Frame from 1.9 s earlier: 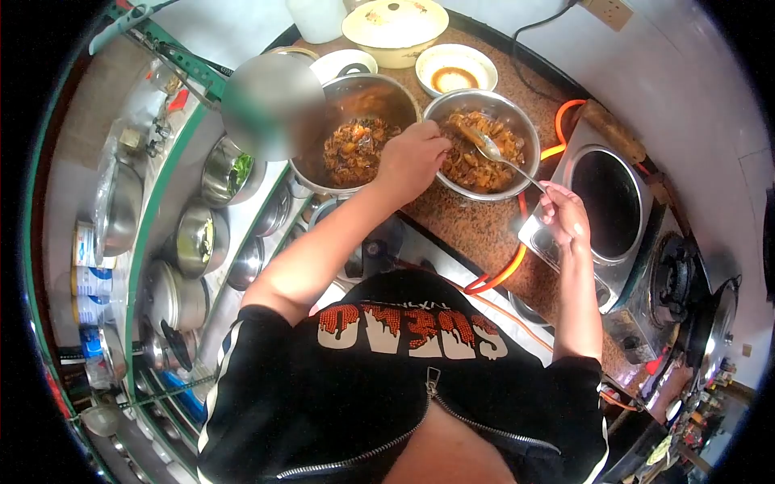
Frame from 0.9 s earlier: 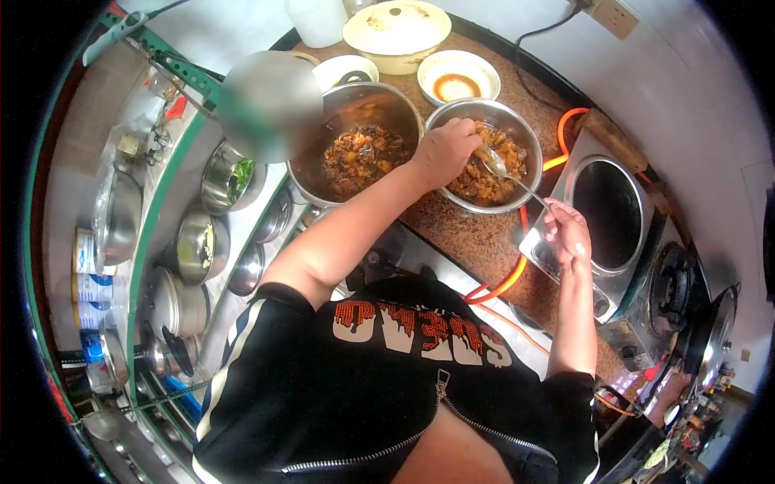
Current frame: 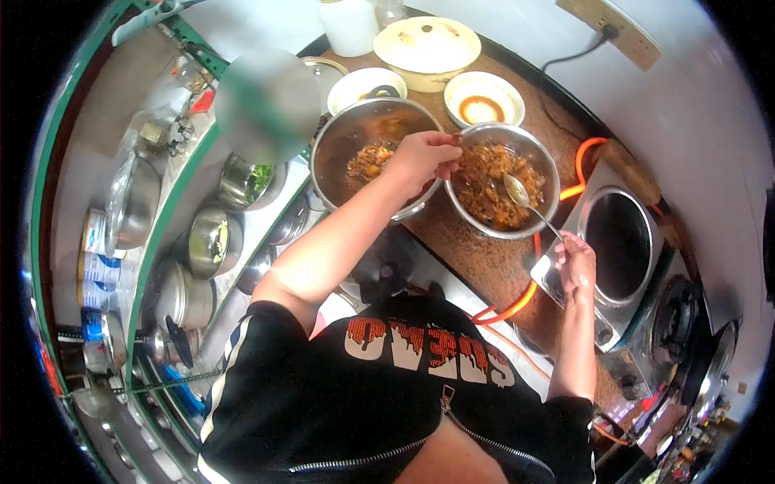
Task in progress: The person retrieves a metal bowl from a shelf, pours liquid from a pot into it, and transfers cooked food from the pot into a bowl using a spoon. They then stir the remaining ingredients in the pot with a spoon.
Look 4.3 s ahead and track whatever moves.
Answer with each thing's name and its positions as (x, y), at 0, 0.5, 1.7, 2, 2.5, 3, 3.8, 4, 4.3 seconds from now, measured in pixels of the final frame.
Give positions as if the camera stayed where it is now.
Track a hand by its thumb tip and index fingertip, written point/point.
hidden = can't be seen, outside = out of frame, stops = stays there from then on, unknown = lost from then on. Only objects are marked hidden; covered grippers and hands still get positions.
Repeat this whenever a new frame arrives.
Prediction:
steel pressure cooker pot: (373, 155) (373, 155) (373, 155) (373, 155) (373, 155) (382, 160) (382, 184) (387, 188) (388, 188)
long metal spoon: (534, 209) (517, 197) (511, 196) (510, 191) (529, 200) (523, 204) (393, 171) (396, 164) (397, 171)
left hand: (457, 150)/(458, 149) (372, 172)/(377, 154) (333, 177)/(336, 163) (329, 180)/(329, 168) (330, 211)/(331, 198) (373, 224)/(397, 228) (370, 277)/(367, 280) (372, 280)/(369, 281) (374, 283)/(373, 281)
right hand: (567, 235)/(559, 232) (550, 222)/(544, 219) (539, 222)/(535, 218) (534, 221)/(534, 213) (553, 233)/(547, 227) (551, 232)/(543, 227) (423, 183)/(422, 173) (421, 191)/(417, 178) (419, 197)/(421, 191)

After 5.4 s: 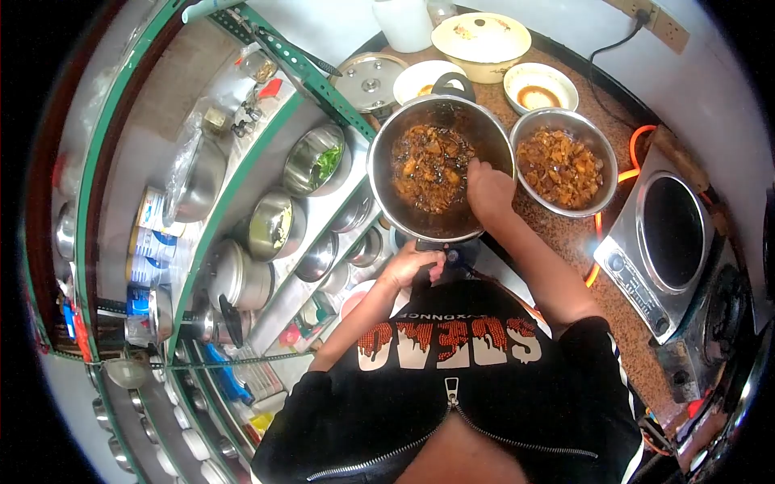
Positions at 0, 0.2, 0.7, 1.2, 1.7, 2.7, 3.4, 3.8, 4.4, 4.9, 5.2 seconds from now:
long metal spoon: (461, 157) (456, 163) (453, 161) (443, 188) (439, 180) (457, 174) (475, 186) (477, 185) (479, 188) (472, 195) (471, 199)
left hand: (443, 255)/(447, 248) (446, 257)/(448, 249) (444, 256)/(447, 250) (445, 259)/(446, 254) (443, 255)/(445, 249) (444, 258)/(439, 263) (448, 258)/(444, 262) stops
right hand: (479, 178)/(479, 170) (468, 184)/(469, 177) (471, 181)/(468, 172) (467, 210)/(461, 198) (460, 195)/(456, 187) (484, 199)/(474, 184) (498, 201)/(494, 192) (498, 203)/(499, 199) (498, 200)/(498, 194) (491, 214)/(492, 207) (490, 220)/(489, 215)

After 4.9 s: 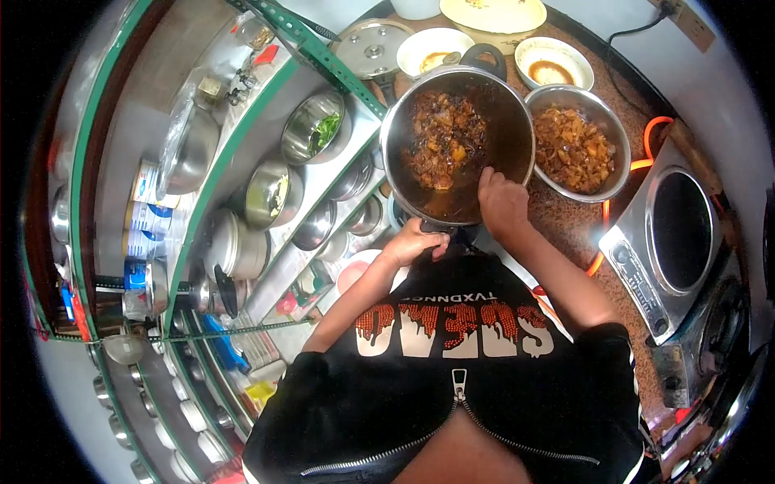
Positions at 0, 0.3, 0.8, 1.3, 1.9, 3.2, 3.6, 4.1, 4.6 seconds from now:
long metal spoon: (475, 169) (473, 174) (473, 169) (477, 171) (479, 179) (458, 197) (438, 184) (524, 162) (601, 169)
right hand: (494, 190)/(495, 183) (493, 196)/(492, 192) (492, 185)/(493, 180) (499, 189)/(499, 182) (500, 192)/(499, 193) (471, 206)/(471, 208) (454, 194)/(449, 193) (545, 184)/(535, 184) (608, 200)/(608, 177)

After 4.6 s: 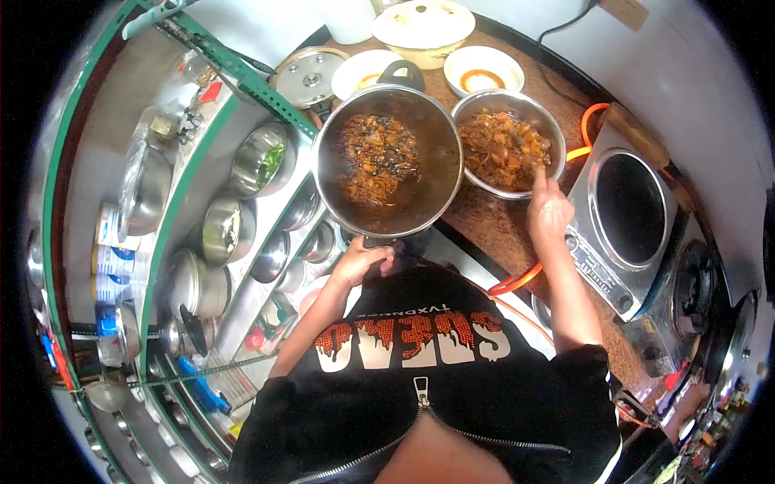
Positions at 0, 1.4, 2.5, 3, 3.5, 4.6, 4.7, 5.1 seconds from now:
long metal spoon: (533, 163) (402, 164) (408, 150) (401, 174) (408, 161) (390, 172) (393, 168) (384, 176)
right hand: (544, 192)/(541, 171) (419, 173)/(419, 167) (421, 166)/(424, 155) (417, 186)/(418, 181) (424, 165)/(427, 162) (403, 193)/(404, 181) (407, 188)/(408, 178) (398, 200)/(401, 197)

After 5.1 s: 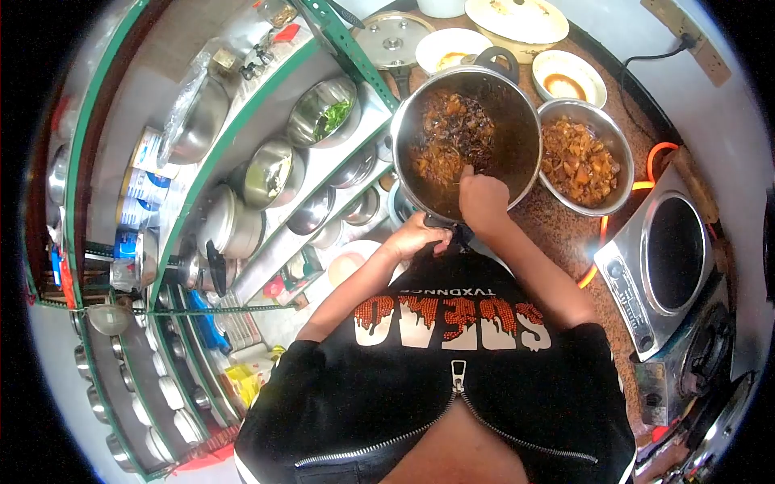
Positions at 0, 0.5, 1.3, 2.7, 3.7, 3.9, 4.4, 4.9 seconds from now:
long metal spoon: (461, 157) (443, 149) (434, 142) (470, 162) (467, 183) (480, 172) (471, 189) (465, 183)
right hand: (470, 185)/(473, 183) (463, 173)/(460, 160) (452, 163)/(451, 150) (489, 177)/(488, 175) (487, 197)/(487, 198) (499, 184)/(497, 187) (493, 200)/(492, 202) (488, 194)/(487, 193)

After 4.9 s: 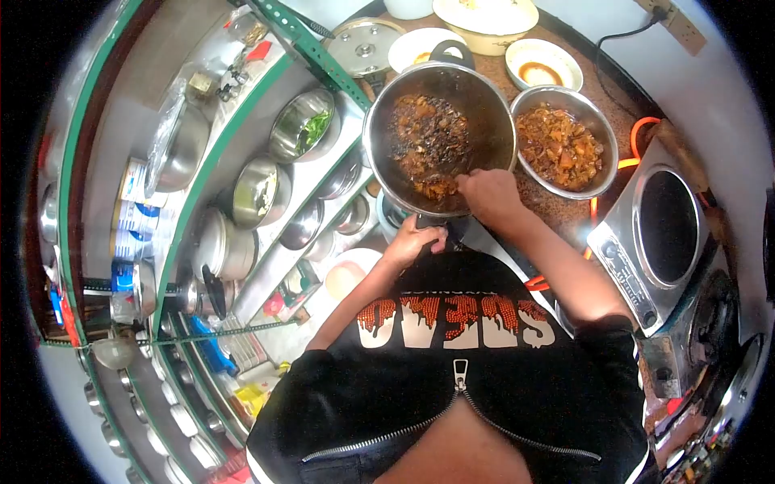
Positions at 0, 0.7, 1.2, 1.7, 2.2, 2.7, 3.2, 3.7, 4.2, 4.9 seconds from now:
steel pressure cooker pot: (440, 139) (465, 92) (507, 86) (513, 87) (513, 86) (505, 92) (502, 95) (510, 99) stops
long metal spoon: (448, 181) (489, 151) (511, 140) (558, 157) (554, 162) (532, 144) (575, 174) (517, 147) (567, 173) (574, 186)
left hand: (443, 232)/(443, 226) (467, 207)/(468, 206) (495, 195)/(495, 197) (495, 191)/(495, 178) (496, 193)/(496, 182) (492, 202)/(491, 188) (489, 201)/(488, 187) (490, 206)/(489, 181) stops
right hand: (472, 190)/(472, 188) (514, 175)/(512, 172) (525, 164)/(525, 160) (568, 196)/(572, 174) (566, 196)/(566, 182) (544, 173)/(543, 163) (579, 212)/(582, 197) (528, 175)/(526, 158) (565, 212)/(571, 193) (571, 222)/(576, 205)

